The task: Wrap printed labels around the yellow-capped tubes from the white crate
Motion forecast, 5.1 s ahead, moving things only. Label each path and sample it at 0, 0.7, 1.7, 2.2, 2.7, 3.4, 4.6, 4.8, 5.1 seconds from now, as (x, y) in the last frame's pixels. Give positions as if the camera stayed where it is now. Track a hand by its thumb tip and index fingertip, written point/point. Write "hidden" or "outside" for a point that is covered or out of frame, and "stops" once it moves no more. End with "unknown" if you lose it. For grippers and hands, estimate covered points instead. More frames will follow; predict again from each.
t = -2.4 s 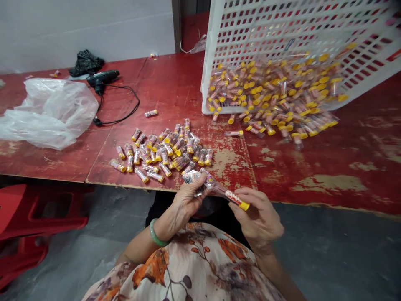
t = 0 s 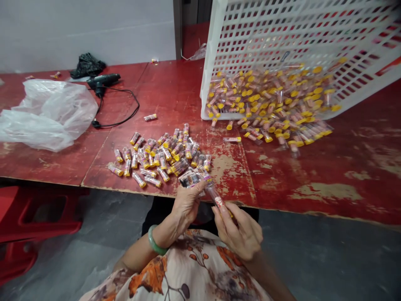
stack of printed label sleeves: (191, 179) (193, 180) (196, 186) (200, 191) (202, 190) (201, 191) (194, 190) (194, 190) (190, 189)
yellow-capped tube: (219, 202) (221, 201) (213, 190) (216, 189) (218, 186) (217, 193) (208, 186) (208, 185) (204, 185)
left hand: (209, 179)/(201, 169) (210, 184)/(207, 180) (211, 187)/(212, 186) (220, 196)/(218, 193) (218, 197)/(221, 196) (218, 198)/(220, 192) (213, 197)/(212, 192) (213, 197)/(211, 193) (210, 195)/(207, 190)
right hand: (217, 211)/(219, 207) (219, 207)/(228, 202) (217, 212)/(220, 202) (224, 202)/(224, 203) (221, 212)/(231, 178) (218, 205)/(223, 180) (217, 201)/(212, 199) (216, 201)/(211, 200) (211, 199)/(206, 199)

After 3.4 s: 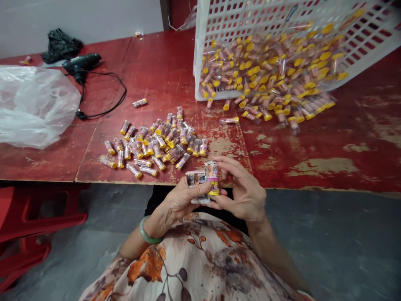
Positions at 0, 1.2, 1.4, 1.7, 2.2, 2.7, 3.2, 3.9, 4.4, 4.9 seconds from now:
stack of printed label sleeves: (196, 178) (189, 177) (188, 177) (185, 176) (140, 134) (157, 157) (186, 166) (182, 167) (186, 168) (190, 169)
yellow-capped tube: (213, 178) (203, 172) (203, 172) (199, 171) hidden hidden hidden hidden hidden hidden
yellow-capped tube: (229, 120) (229, 120) (229, 120) (229, 120) (230, 120) (235, 152) (224, 174) (210, 194) (212, 182) (208, 184)
left hand: (214, 184)/(216, 177) (209, 183)/(208, 178) (209, 183)/(207, 178) (205, 181)/(203, 176) (156, 141)/(147, 144) (167, 153)/(171, 152) (203, 171)/(195, 164) (195, 164)/(192, 164) (201, 164)/(198, 165) (208, 173)/(200, 169)
right hand: (214, 191)/(218, 165) (213, 187)/(208, 185) (212, 186)/(207, 186) (207, 185)/(202, 186) (236, 124)/(229, 119) (236, 151)/(228, 152) (203, 172)/(208, 171) (209, 194)/(208, 185) (214, 188)/(215, 179) (206, 188)/(209, 180)

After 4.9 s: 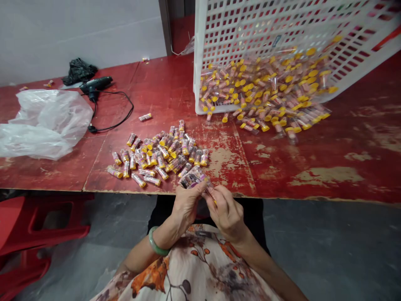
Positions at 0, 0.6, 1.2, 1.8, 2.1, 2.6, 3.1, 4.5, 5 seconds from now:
stack of printed label sleeves: (191, 178) (194, 183) (187, 178) (187, 172) (188, 169) (193, 176) (193, 175) (205, 173) (210, 173)
yellow-capped tube: (209, 192) (209, 183) (202, 175) hidden hidden hidden hidden hidden hidden
yellow-capped tube: hidden hidden hidden (251, 129) (231, 168) (215, 201) (246, 177) (255, 165) (241, 190)
left hand: (208, 181)/(201, 178) (212, 192)/(208, 182) (205, 182)/(199, 174) unknown
right hand: (207, 197)/(209, 188) (218, 196)/(213, 190) (210, 191)/(204, 184) (245, 133)/(246, 132) (232, 169)/(229, 156) (209, 188)/(210, 192) (243, 166)/(244, 167) (254, 164)/(252, 160) (241, 196)/(244, 187)

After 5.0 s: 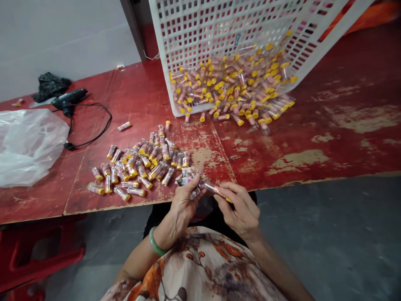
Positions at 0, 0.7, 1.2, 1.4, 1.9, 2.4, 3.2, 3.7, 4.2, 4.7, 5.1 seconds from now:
stack of printed label sleeves: (188, 178) (183, 182) (180, 185) (181, 188) (183, 193) (177, 201) (167, 186) (167, 189) (161, 190) (113, 153) (101, 155)
yellow-capped tube: (217, 191) (205, 191) (206, 200) (207, 199) (201, 194) (195, 196) (181, 180) (180, 181) (173, 183) (120, 148) hidden
left hand: (201, 175)/(199, 177) (192, 176)/(193, 176) (194, 181)/(193, 180) (196, 185)/(193, 183) (206, 201)/(201, 191) (199, 205)/(192, 192) (183, 187)/(181, 182) (181, 190)/(179, 182) (177, 194)/(177, 187) (126, 157)/(120, 159) (111, 151)/(115, 155)
right hand: (219, 196)/(218, 189) (205, 199)/(208, 193) (204, 202)/(207, 198) (206, 206)/(210, 197) (200, 203)/(206, 194) (208, 207)/(201, 202) (191, 189)/(185, 184) (188, 193)/(183, 191) (181, 195)/(172, 192) (170, 124)/(169, 120) (166, 122)/(165, 124)

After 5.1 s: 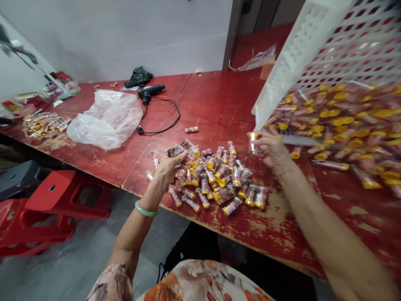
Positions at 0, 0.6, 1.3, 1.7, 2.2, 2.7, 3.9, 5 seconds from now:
stack of printed label sleeves: (177, 150) (196, 192) (200, 208) (205, 215) (206, 208) (215, 212) (232, 230) (222, 226)
yellow-capped tube: (253, 143) (226, 209) (233, 221) (237, 228) (274, 240) (290, 261) (254, 232) (242, 234)
left hand: (189, 151)/(187, 155) (214, 196)/(211, 190) (220, 220)/(213, 203) (225, 228)/(219, 212) (226, 217)/(215, 199) (233, 214)/(226, 207) (266, 252)/(252, 229) (249, 247)/(242, 227)
right hand: (250, 139)/(244, 139) (217, 188)/(217, 184) unknown

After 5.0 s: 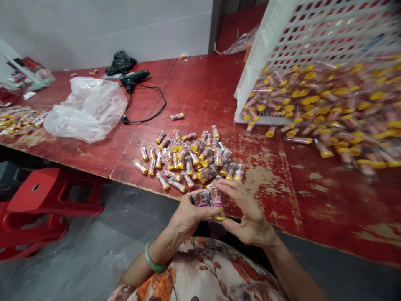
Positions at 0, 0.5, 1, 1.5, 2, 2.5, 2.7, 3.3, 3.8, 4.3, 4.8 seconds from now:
stack of printed label sleeves: (200, 198) (185, 182) (146, 146) (219, 178) (218, 185) (215, 182) (217, 183) (216, 186) (218, 190) (222, 194) (224, 198)
yellow-capped tube: (217, 202) (202, 185) hidden hidden hidden hidden hidden hidden hidden hidden hidden
yellow-capped tube: (271, 131) (271, 131) (276, 126) (249, 206) (248, 207) (257, 219) (259, 213) (252, 211) (245, 205) (240, 197) (242, 198)
left hand: (221, 211)/(217, 197) (203, 188)/(197, 178) (160, 141)/(158, 143) (240, 183)/(230, 175) (239, 193)/(234, 187) (234, 183)/(227, 180) (237, 184)/(233, 182) (237, 188)/(227, 181) (240, 194)/(232, 189) (249, 203)/(238, 192) (249, 204)/(239, 195)
right hand: (221, 211)/(216, 187) (217, 198)/(213, 173) (267, 128)/(268, 126) (243, 195)/(242, 190) (237, 196)/(240, 201) (260, 223)/(264, 214) (260, 217)/(269, 212) (249, 217)/(261, 213) (242, 215)/(254, 204) (249, 213)/(253, 202) (253, 213)/(253, 202)

